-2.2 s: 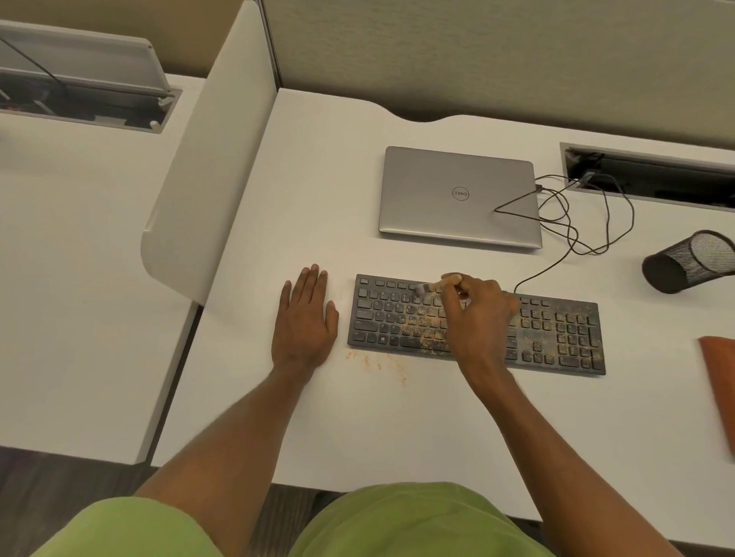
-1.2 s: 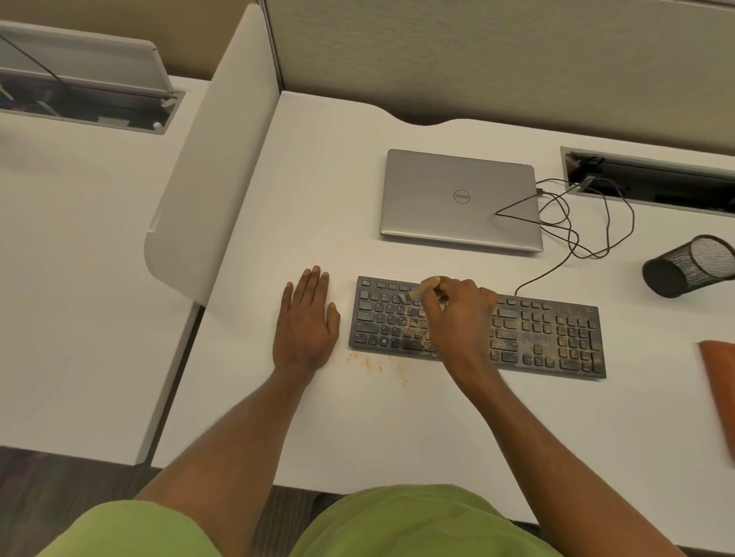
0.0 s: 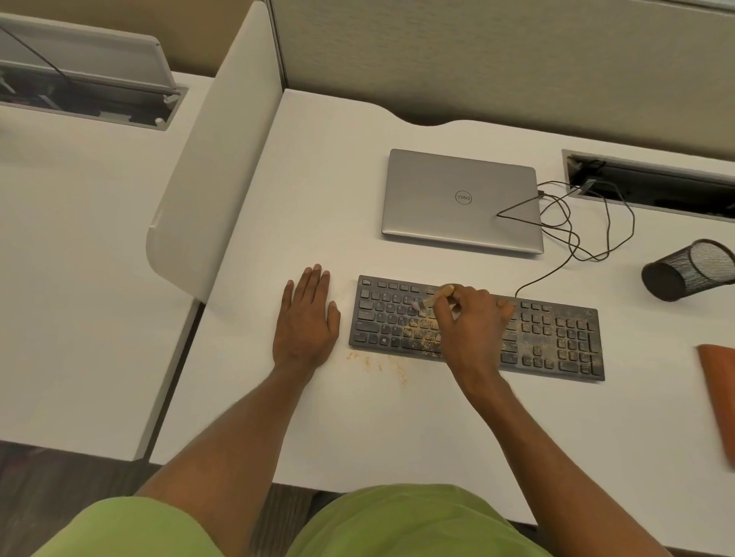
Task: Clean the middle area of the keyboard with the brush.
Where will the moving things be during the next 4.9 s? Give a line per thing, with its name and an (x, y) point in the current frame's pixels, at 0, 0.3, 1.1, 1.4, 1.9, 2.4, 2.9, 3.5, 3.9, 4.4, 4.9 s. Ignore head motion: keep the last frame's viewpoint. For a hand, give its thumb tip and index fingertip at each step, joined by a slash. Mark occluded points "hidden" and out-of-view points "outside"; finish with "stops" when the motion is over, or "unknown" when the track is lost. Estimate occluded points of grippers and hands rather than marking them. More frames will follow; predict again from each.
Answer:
small wooden-handled brush: (441, 294) (443, 293) (438, 303) (439, 311) (430, 305) (433, 303) (434, 310) (442, 322) (443, 322) (428, 321) (442, 321)
right hand: (443, 291)/(432, 302) (444, 292)/(436, 297) (437, 305)/(430, 308) (435, 314)/(428, 322) (438, 314)/(426, 315) (435, 307)/(426, 313) (435, 309)/(425, 324) (442, 320)/(436, 336) (442, 322)/(434, 337) (435, 330)/(421, 332) (451, 326)/(440, 336)

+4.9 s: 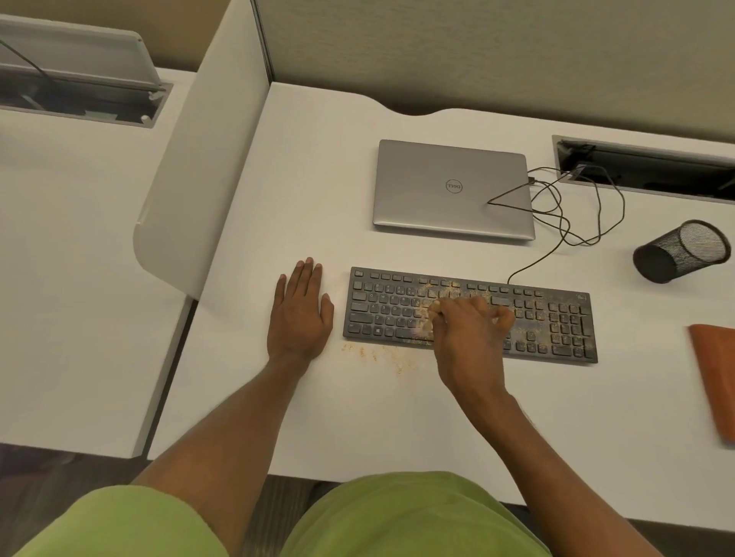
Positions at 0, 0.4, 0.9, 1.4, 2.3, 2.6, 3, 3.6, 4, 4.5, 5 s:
small wooden-handled brush: (434, 309) (439, 316) (444, 330) (462, 335) (464, 281) (447, 288) (438, 270) (438, 277) (434, 271) (428, 266) (420, 266)
right hand: (443, 314)/(433, 325) (440, 315)/(433, 327) (444, 329)/(438, 337) (462, 333)/(455, 338) (464, 281)/(459, 275) (453, 288)/(441, 291) (443, 269)/(432, 265) (441, 276)/(430, 276) (437, 269)/(427, 267) (433, 267)/(420, 267) (426, 266)/(414, 267)

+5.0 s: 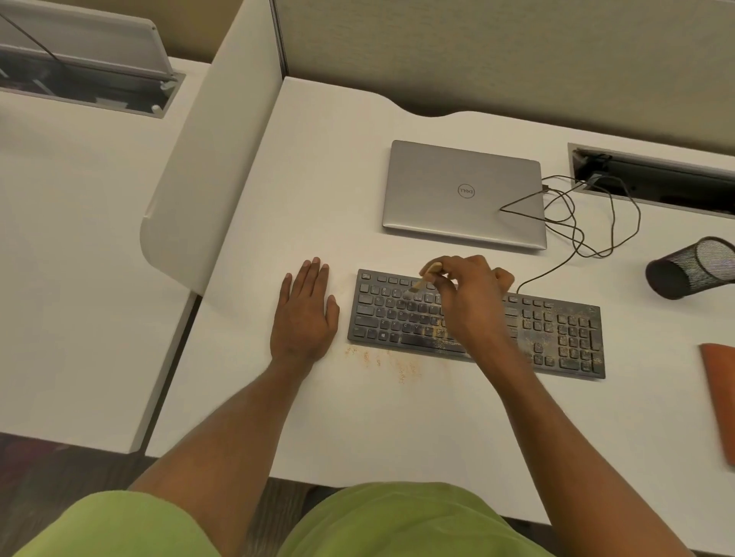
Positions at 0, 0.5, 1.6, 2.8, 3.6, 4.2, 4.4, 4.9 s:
small wooden-handled brush: (431, 272) (435, 269) (463, 264) (462, 271) (441, 276) (463, 294) (449, 283) (435, 281)
right hand: (437, 273)/(424, 273) (444, 273)/(429, 275) (480, 269)/(463, 269) (472, 264)/(461, 285) (447, 274)/(431, 288) (467, 288)/(458, 307) (452, 283)/(440, 286) (444, 286)/(427, 288)

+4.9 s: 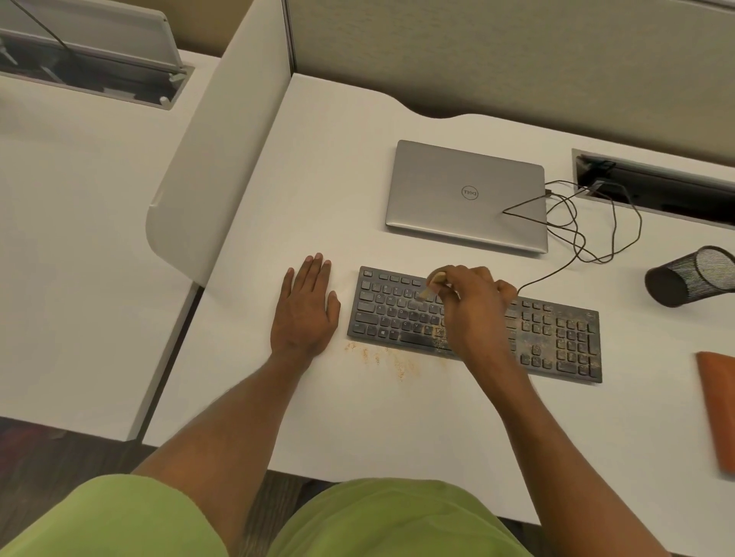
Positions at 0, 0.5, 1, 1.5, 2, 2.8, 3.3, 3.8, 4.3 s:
small wooden-handled brush: (436, 280) (450, 281) (442, 270) (448, 273) (456, 265) (479, 281) (471, 294) (454, 293) (461, 307)
right hand: (445, 285)/(429, 287) (459, 284)/(445, 287) (448, 273)/(433, 273) (454, 275)/(441, 276) (463, 264)/(450, 265) (487, 276)/(469, 292) (479, 290)/(462, 310) (457, 293)/(447, 306) (462, 305)/(451, 324)

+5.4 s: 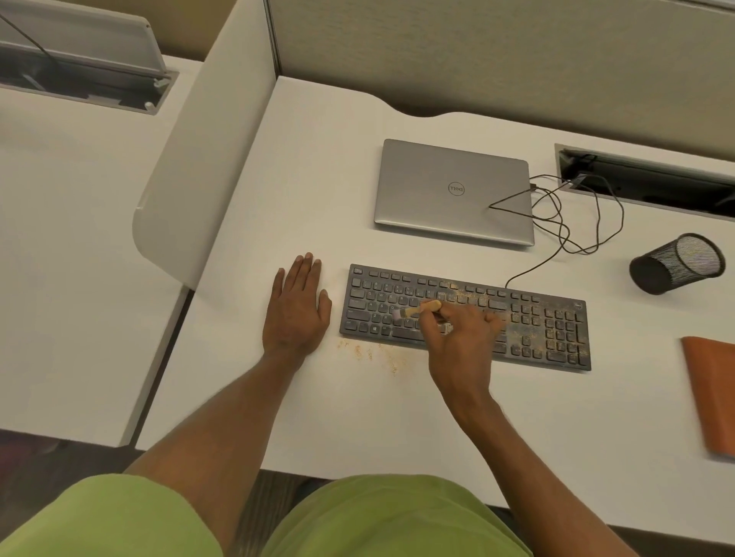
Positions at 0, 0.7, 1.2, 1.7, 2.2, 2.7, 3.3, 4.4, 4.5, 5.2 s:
small wooden-handled brush: (426, 307) (447, 290) (448, 300) (457, 292) (446, 286) (445, 288) (457, 306) (434, 307) (443, 306) (462, 303)
right hand: (425, 306)/(417, 314) (452, 294)/(441, 299) (465, 313)/(446, 314) (471, 304)/(452, 302) (455, 295)/(441, 297) (451, 293)/(437, 298) (458, 303)/(448, 323) (442, 314)/(426, 317) (460, 318)/(441, 318) (468, 304)/(456, 313)

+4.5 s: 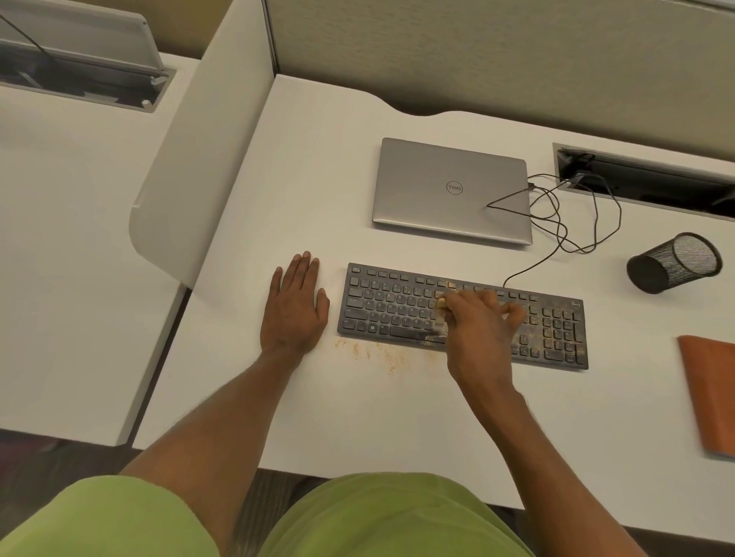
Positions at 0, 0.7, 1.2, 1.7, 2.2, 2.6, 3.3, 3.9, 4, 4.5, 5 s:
small wooden-handled brush: (441, 304) (459, 302) (461, 310) (443, 308) (440, 306) (447, 296) (470, 293) (460, 281) (454, 284) (473, 294) (469, 282)
right hand: (457, 316)/(438, 316) (465, 303)/(454, 312) (467, 308)/(454, 322) (450, 312)/(435, 311) (447, 312)/(434, 311) (447, 299)/(435, 298) (484, 303)/(466, 304) (465, 284)/(453, 284) (458, 287)/(446, 289) (476, 294)/(467, 311) (474, 283)/(460, 288)

